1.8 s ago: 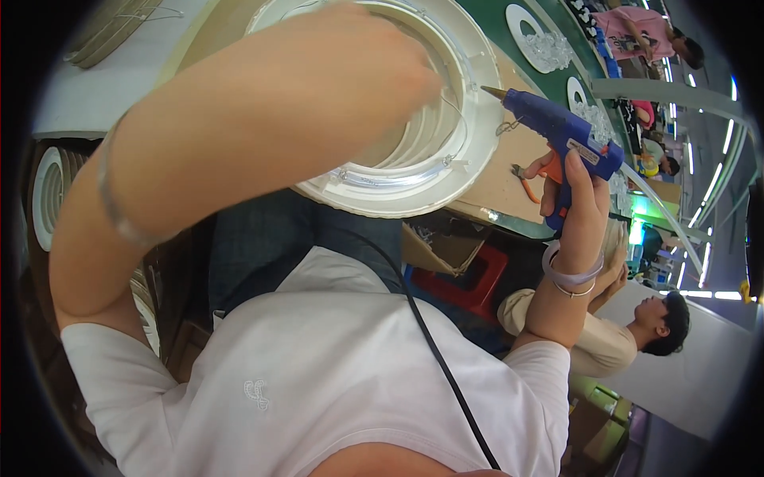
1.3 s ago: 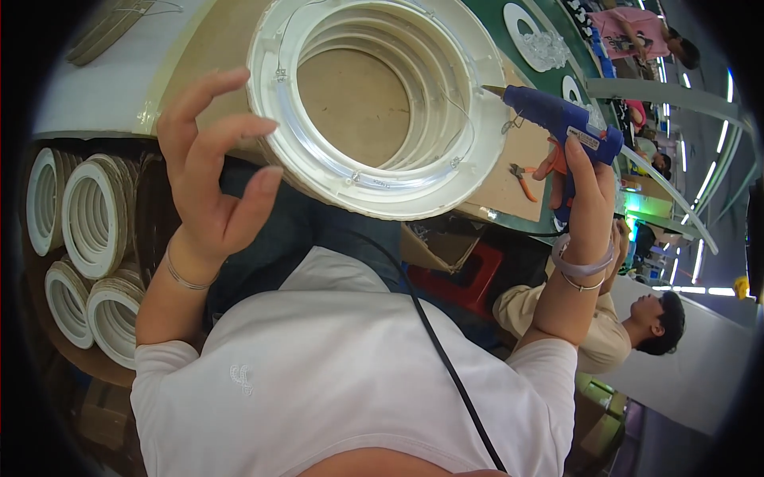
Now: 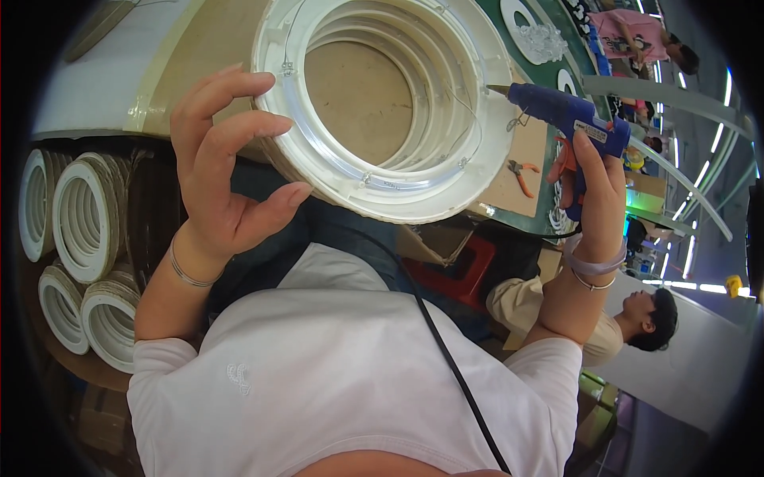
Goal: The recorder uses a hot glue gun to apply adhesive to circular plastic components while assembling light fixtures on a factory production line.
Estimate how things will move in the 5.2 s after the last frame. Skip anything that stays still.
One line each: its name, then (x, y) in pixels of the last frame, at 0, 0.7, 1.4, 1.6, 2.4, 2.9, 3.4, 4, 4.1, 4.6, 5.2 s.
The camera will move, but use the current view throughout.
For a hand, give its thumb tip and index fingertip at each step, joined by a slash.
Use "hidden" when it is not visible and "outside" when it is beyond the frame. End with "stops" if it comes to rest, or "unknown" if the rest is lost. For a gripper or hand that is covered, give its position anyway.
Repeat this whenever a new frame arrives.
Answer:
blue hot glue gun: (573, 117) (571, 117) (570, 118) (582, 123) (598, 91) (543, 33) (541, 35) (543, 34) (543, 36) (540, 36) (559, 30)
left hand: (306, 179)/(280, 116) (303, 180)/(274, 120) (308, 177)/(280, 123) (298, 168)/(275, 99) (393, 12)/outside (307, 62)/outside (317, 200)/outside (315, 197)/(286, 0) stops
right hand: (581, 132)/(564, 149) (577, 132)/(565, 155) (578, 132)/(567, 160) (587, 139)/(572, 153) (607, 107)/(582, 103) (551, 42)/(527, 63) (550, 43)/(529, 70) (551, 42)/(531, 73) (552, 45)/(531, 77) (550, 46)/(531, 80) (568, 42)/(544, 61)

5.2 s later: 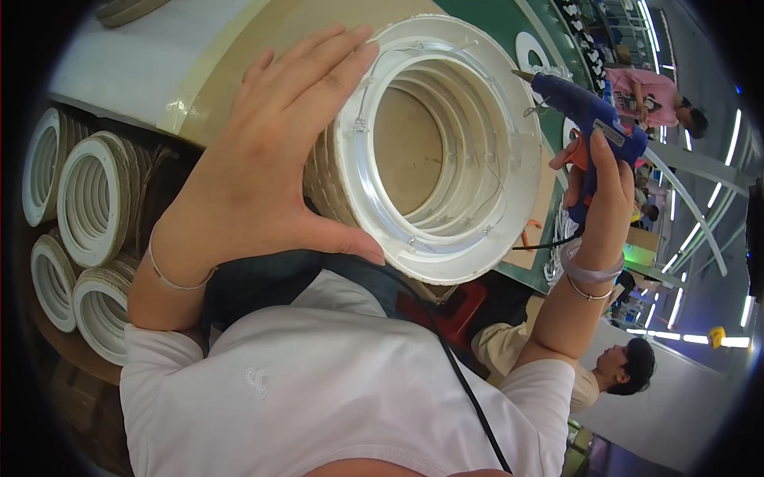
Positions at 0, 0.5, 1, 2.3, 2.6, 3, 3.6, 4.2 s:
blue hot glue gun: (594, 119) (549, 80) (542, 75) (638, 206) (626, 273) (625, 283) (603, 270) (568, 197)
white twine-wrapped lamp ring: (438, 148) (438, 148) (438, 148) (460, 151) (474, 134) hidden outside (296, 24)
left hand: (369, 249)/(373, 51) (374, 243)/(376, 52) (373, 244)/(378, 53) (360, 100)/(353, 64) (369, 51)/(365, 55) unknown
right hand: (600, 133)/(574, 144) (563, 99)/(532, 121) (554, 89)/(529, 120) (639, 225)/(608, 202) (628, 294)/(610, 267) (623, 298)/(614, 274) (605, 290)/(586, 266) (574, 219)/(550, 187)

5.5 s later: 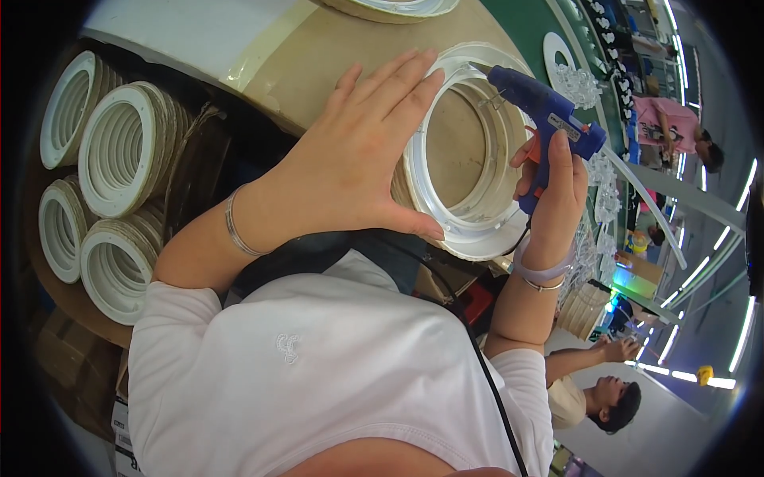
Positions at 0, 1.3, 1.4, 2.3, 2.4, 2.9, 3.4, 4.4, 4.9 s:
blue hot glue gun: (550, 113) (551, 122) (554, 122) (578, 146) (579, 146) (578, 146) (576, 148) (601, 206) (592, 231)
right hand: (565, 132)/(526, 133) (562, 141)/(530, 150) (565, 145)/(535, 149) (584, 162)/(556, 160) (586, 162)/(558, 161) (586, 162)/(558, 161) (586, 166)/(557, 168) (605, 228)/(586, 208) (596, 252)/(575, 235)

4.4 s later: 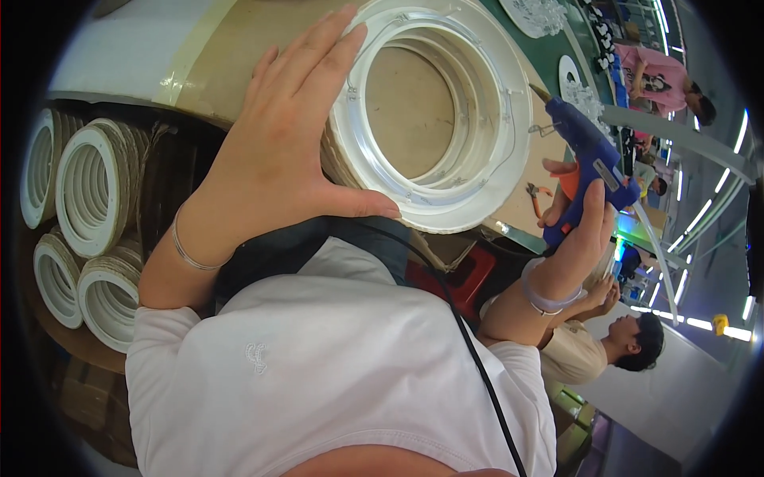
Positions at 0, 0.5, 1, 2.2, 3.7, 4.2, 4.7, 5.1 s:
blue hot glue gun: (593, 153) (587, 182) (582, 187) (572, 162) (572, 161) (574, 162) (563, 242) (544, 244)
left hand: (389, 204)/(388, 24) (448, 184)/(509, 142) (479, 151)/(497, 144) (345, 87)/(374, 36) unknown
right hand: (601, 178)/(576, 157) (595, 206)/(568, 188) (584, 209)/(563, 191) (579, 182)/(554, 179) (575, 180)/(554, 189) (573, 182)/(558, 183) (572, 268)/(557, 245) (547, 274)/(544, 247)

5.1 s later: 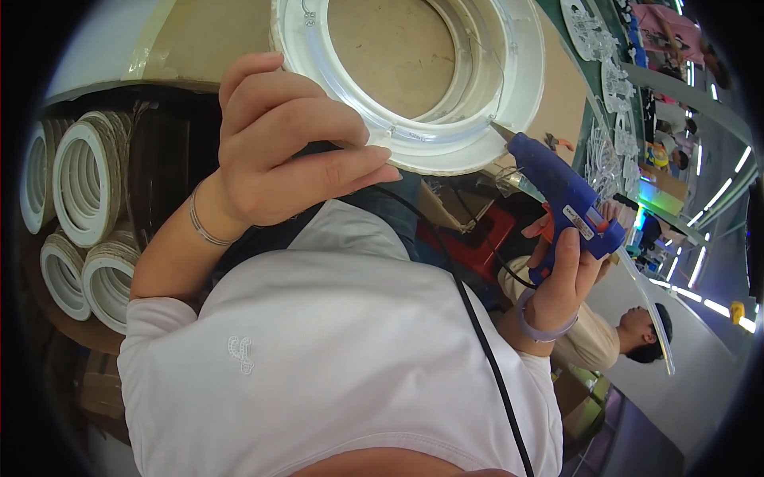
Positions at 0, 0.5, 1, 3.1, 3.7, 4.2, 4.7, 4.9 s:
blue hot glue gun: (566, 197) (574, 176) (573, 187) (541, 192) (536, 198) (543, 198) (600, 105) (534, 34)
left hand: (378, 166)/(366, 157) (379, 157)/(388, 139) (377, 160)/(383, 142) (366, 169)/(372, 145) (364, 172)/(370, 146) (371, 170)/(380, 144) (348, 141)/(320, 88) (347, 143)/(320, 90)
right hand: (570, 233)/(566, 201) (582, 207)/(585, 178) (585, 219)/(573, 199) (559, 236)/(553, 192) (559, 236)/(548, 195) (566, 234)/(554, 197) (639, 165)/(591, 115) (578, 76)/(539, 48)

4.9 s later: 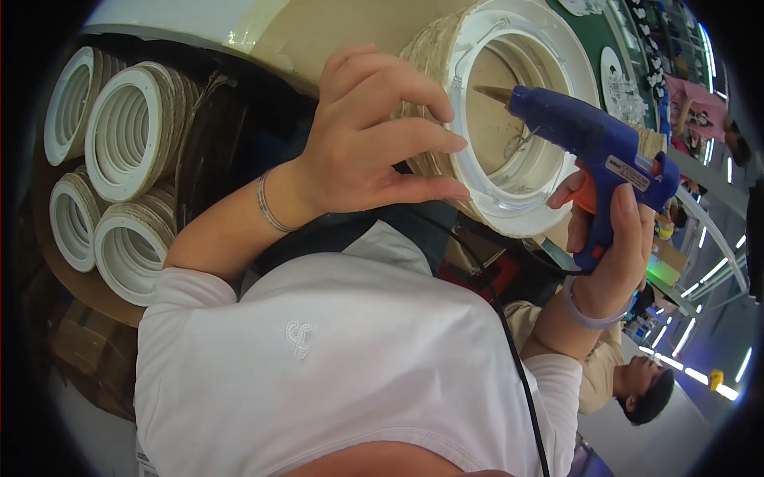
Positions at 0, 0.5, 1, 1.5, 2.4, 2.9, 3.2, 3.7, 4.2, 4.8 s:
blue hot glue gun: (603, 145) (587, 129) (588, 133) (592, 138) (658, 254) (655, 287) (656, 276) (652, 275) (648, 234) (638, 224)
white twine-wrapped lamp ring: (523, 113) (523, 113) (523, 113) (523, 113) (534, 121) hidden hidden outside outside outside
left hand: (448, 190)/(447, 144) (446, 191)/(450, 144) (444, 190)/(444, 149) (444, 190)/(445, 149) (458, 83)/(471, 57) unknown
right hand: (624, 187)/(601, 153) (603, 164)/(589, 134) (603, 167)/(600, 137) (603, 173)/(598, 145) (660, 278)/(648, 244) (651, 305)/(653, 272) (651, 299)/(648, 264) (648, 296)/(641, 262) (649, 266)/(631, 223) (640, 252)/(618, 213)

